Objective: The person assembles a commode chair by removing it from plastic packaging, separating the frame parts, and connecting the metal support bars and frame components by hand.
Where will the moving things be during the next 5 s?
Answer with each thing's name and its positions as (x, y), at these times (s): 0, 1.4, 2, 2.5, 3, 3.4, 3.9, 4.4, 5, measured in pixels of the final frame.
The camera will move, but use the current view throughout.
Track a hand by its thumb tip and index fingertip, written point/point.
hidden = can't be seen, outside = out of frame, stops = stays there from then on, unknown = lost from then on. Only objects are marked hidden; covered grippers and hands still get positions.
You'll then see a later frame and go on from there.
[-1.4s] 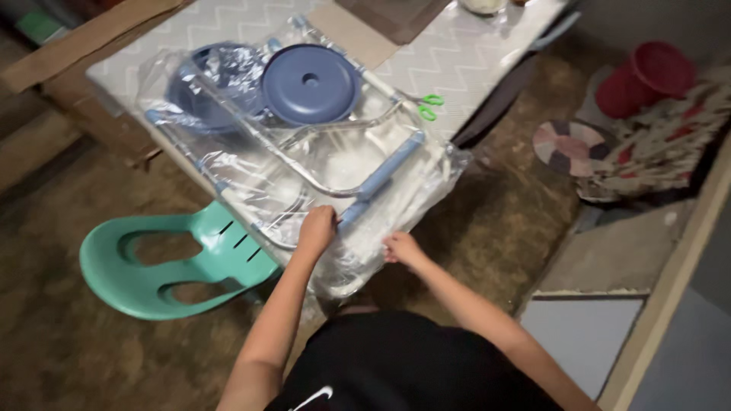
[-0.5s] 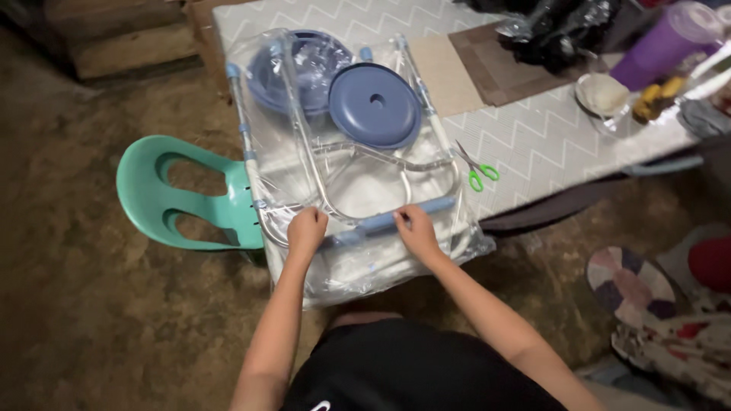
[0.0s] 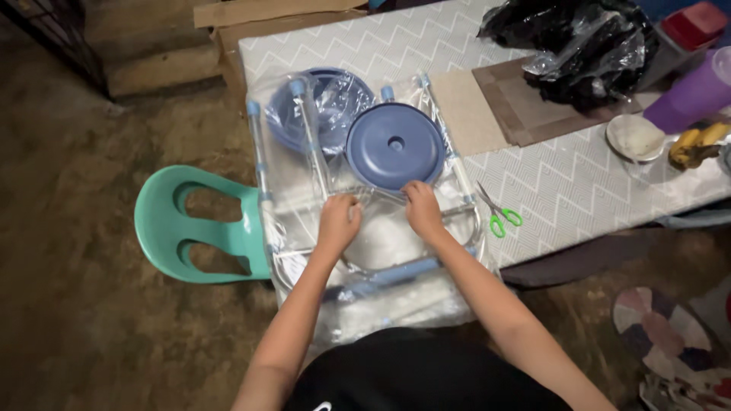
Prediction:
blue round lid: (395, 147) (481, 149) (480, 165) (489, 161) stops
blue plastic bucket: (320, 110) (320, 110) (320, 110) (320, 110) (320, 110) (320, 110) (320, 110) (306, 116) (297, 135)
folded metal commode chair frame: (368, 211) (368, 211) (368, 211) (368, 211) (368, 211) (368, 211) (346, 193) (346, 197) (351, 206)
clear plastic packaging bag: (368, 215) (368, 215) (368, 215) (345, 185) (342, 185) (343, 189) (345, 191) (347, 194) (352, 203)
left hand: (359, 207)/(356, 203) (437, 178)/(428, 166) (361, 174)/(356, 165) (296, 205)/(291, 211) (283, 215)/(280, 216) (296, 215)/(288, 211) (270, 211)/(249, 208) (269, 221)/(266, 223) (280, 244)/(277, 244)
right hand: (408, 197)/(403, 191) (488, 190)/(484, 185) (463, 198)/(466, 196) (365, 235)/(372, 208) (361, 218)/(360, 197) (334, 230)/(339, 196) (330, 252)/(340, 242) (411, 240)/(402, 254) (431, 286)/(444, 316)

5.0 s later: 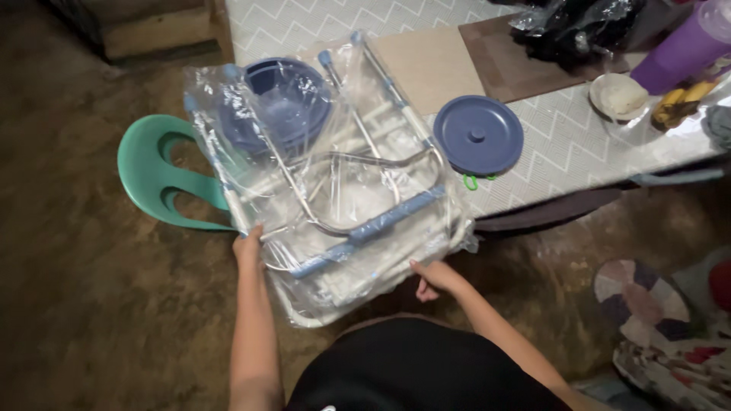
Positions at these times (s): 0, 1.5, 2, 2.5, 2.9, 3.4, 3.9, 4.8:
blue plastic bucket: (275, 108) (240, 152) (255, 168) (251, 163) (251, 163) (286, 169) (263, 174) (131, 160)
folded metal commode chair frame: (329, 183) (342, 157) (341, 152) (327, 148) (288, 156) (288, 156) (317, 156) (338, 152)
clear plastic packaging bag: (329, 180) (334, 164) (333, 155) (322, 150) (279, 163) (280, 153) (298, 156) (295, 152)
left hand: (260, 221)/(258, 222) (340, 221)/(346, 218) (378, 204)/(393, 201) (354, 219)/(365, 225) (221, 209)/(224, 208) (229, 170)/(211, 170) (214, 183)/(200, 180) (124, 228)/(114, 224)
right hand: (412, 262)/(424, 291) (440, 165)/(434, 162) (459, 171)/(466, 159) (424, 184)/(438, 164) (302, 202)/(299, 186) (234, 192)/(235, 181) (261, 188)/(266, 178) (204, 186)/(212, 157)

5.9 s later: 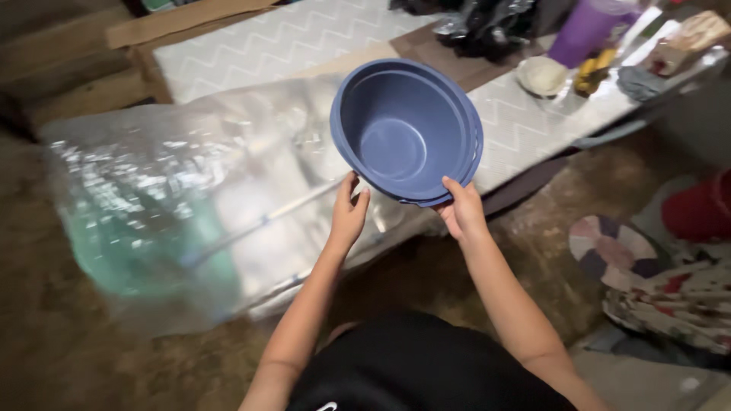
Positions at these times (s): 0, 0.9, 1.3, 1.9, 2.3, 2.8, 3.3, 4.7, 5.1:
blue plastic bucket: (407, 132) (455, 119) (437, 114) stops
folded metal commode chair frame: (297, 194) (297, 194) (297, 194) (297, 194) (297, 194) (297, 194) (297, 194) (255, 189) (279, 187)
clear plastic packaging bag: (234, 200) (234, 200) (253, 170) (224, 188) (260, 189) (236, 212) (261, 201) (273, 176) (288, 178)
left hand: (366, 191)/(356, 171) (402, 175)/(405, 167) (335, 170)/(341, 157) (147, 234)/(114, 226) (186, 258)/(172, 240) (230, 316)/(214, 287) (250, 331)/(250, 322) (226, 287)/(220, 275) (232, 290)/(230, 283)
right hand: (447, 179)/(448, 166) (461, 158)/(462, 161) (402, 181)/(405, 173) (242, 231)/(233, 203) (176, 251)/(157, 225) (236, 257)/(223, 240) (280, 273)/(245, 258) (318, 272)/(298, 260) (273, 283)/(265, 281)

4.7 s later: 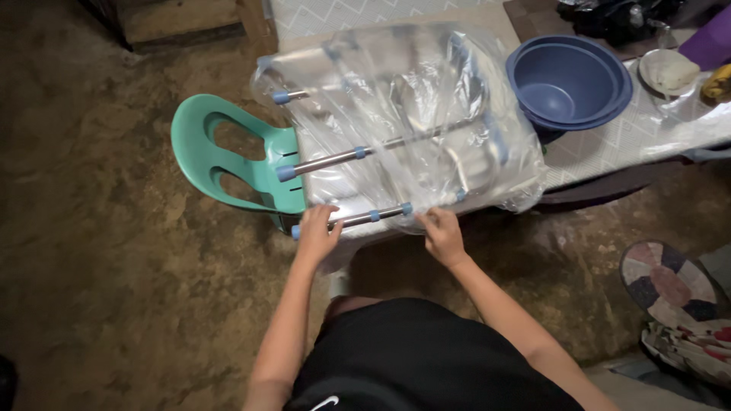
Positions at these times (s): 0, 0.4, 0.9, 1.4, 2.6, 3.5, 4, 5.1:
folded metal commode chair frame: (400, 135) (425, 138) (412, 132) (399, 151) (386, 156) (411, 166) (402, 165) (420, 172)
clear plastic packaging bag: (411, 126) (422, 131) (422, 131) (422, 131) (422, 131) (425, 141) (438, 145) (439, 143)
left hand: (341, 223)/(336, 211) (344, 228)/(340, 221) (327, 184)/(324, 180) (320, 219)/(316, 217) (265, 186)/(263, 181) (280, 166)/(276, 153) (301, 114)/(304, 114) (305, 149)/(311, 152)
right hand: (431, 229)/(417, 213) (384, 230)/(372, 226) (381, 218)/(383, 229) (382, 245)/(389, 256) (377, 235)/(396, 224) (320, 184)/(319, 199) (307, 189)/(309, 204) (342, 173)/(345, 176)

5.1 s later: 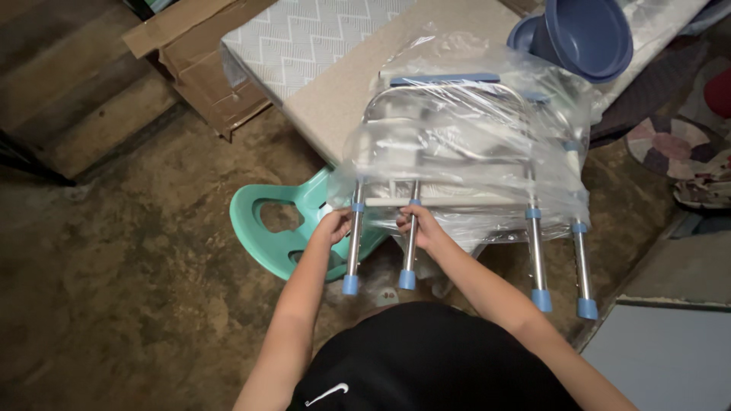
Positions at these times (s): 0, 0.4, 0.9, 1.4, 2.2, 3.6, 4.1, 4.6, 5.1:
folded metal commode chair frame: (468, 171) (468, 183) (464, 191) (466, 182) (466, 182) (450, 173) (451, 170) (450, 171) (440, 168)
clear plastic packaging bag: (468, 137) (469, 135) (471, 144) (478, 150) (501, 131) (508, 119) (533, 121) (530, 122) (509, 119)
left hand: (352, 204)/(357, 203) (332, 131)/(341, 129) (343, 173)/(334, 161) (475, 222)/(497, 178) (528, 167)/(539, 141) (558, 219)/(542, 210) (557, 222)/(534, 206) (558, 225)/(532, 203) (550, 220)/(531, 213)
right hand: (404, 209)/(407, 210) (409, 219)/(411, 220) (402, 231)/(403, 229) (558, 223)/(554, 193) (571, 188)/(587, 171) (545, 215)/(543, 209) (548, 215)/(553, 205) (555, 217)/(553, 209) (552, 202)/(552, 194)

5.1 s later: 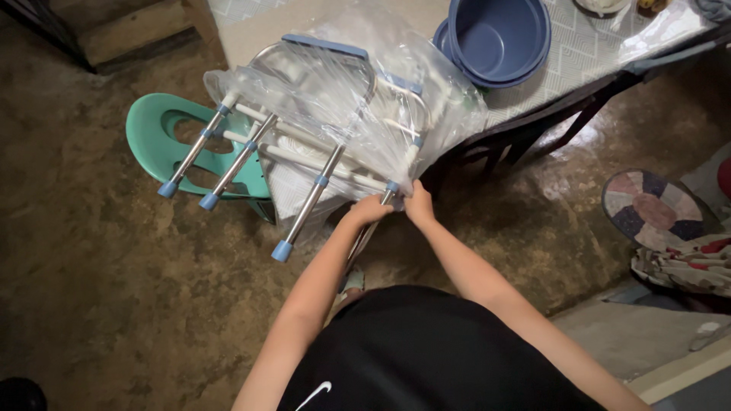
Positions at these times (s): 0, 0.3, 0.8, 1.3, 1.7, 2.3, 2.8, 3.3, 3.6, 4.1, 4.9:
folded metal commode chair frame: (320, 131) (322, 132) (320, 134) (316, 132) (317, 129) (318, 134) (322, 140) (317, 145) (328, 148) (327, 144) (342, 145)
clear plastic packaging bag: (356, 91) (359, 92) (357, 92) (356, 89) (355, 87) (357, 89) (372, 90) (372, 89) (380, 85) (382, 71) (395, 76)
left hand: (393, 209)/(387, 199) (387, 191)/(393, 190) (380, 214)/(390, 207) (383, 213)/(396, 208) (387, 215)/(395, 216) (382, 189)/(391, 202) (385, 208)/(372, 202) (379, 208)/(365, 200) (401, 166)/(401, 158) (420, 162)/(419, 151) (427, 166)/(423, 159)
right hand: (408, 195)/(412, 187) (412, 191)/(413, 182) (401, 192)/(406, 188) (395, 196)/(407, 190) (398, 198)/(403, 191) (413, 189)/(411, 183) (415, 166)/(415, 164) (416, 179)/(437, 160) (418, 172)/(425, 161) (440, 152)/(444, 144) (449, 163)/(454, 153)

